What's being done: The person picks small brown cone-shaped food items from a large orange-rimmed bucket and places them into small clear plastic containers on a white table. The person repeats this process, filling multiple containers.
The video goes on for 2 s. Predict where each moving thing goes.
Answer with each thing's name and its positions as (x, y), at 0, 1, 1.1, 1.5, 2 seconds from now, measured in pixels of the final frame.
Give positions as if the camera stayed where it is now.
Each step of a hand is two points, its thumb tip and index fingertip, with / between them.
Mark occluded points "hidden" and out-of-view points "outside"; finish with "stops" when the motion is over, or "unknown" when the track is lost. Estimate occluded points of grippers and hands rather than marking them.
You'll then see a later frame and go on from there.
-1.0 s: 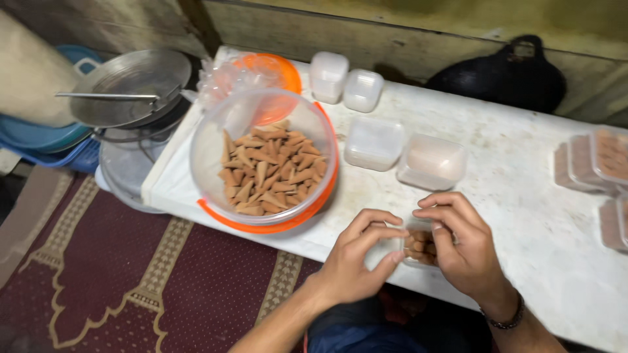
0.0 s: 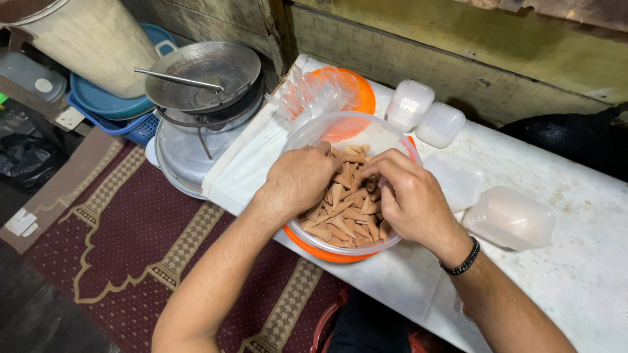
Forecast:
small brown cone-shaped food item: hidden (338, 167) (355, 180) (505, 300) (527, 325)
left hand: (323, 176)/(331, 174) (340, 182)/(340, 157) (351, 199)/(356, 176) (498, 310)/(507, 284) (495, 291)/(496, 270)
right hand: (389, 183)/(363, 177) (421, 180)/(403, 174) (440, 201)/(427, 194) (511, 306)/(515, 307) (527, 330)/(525, 323)

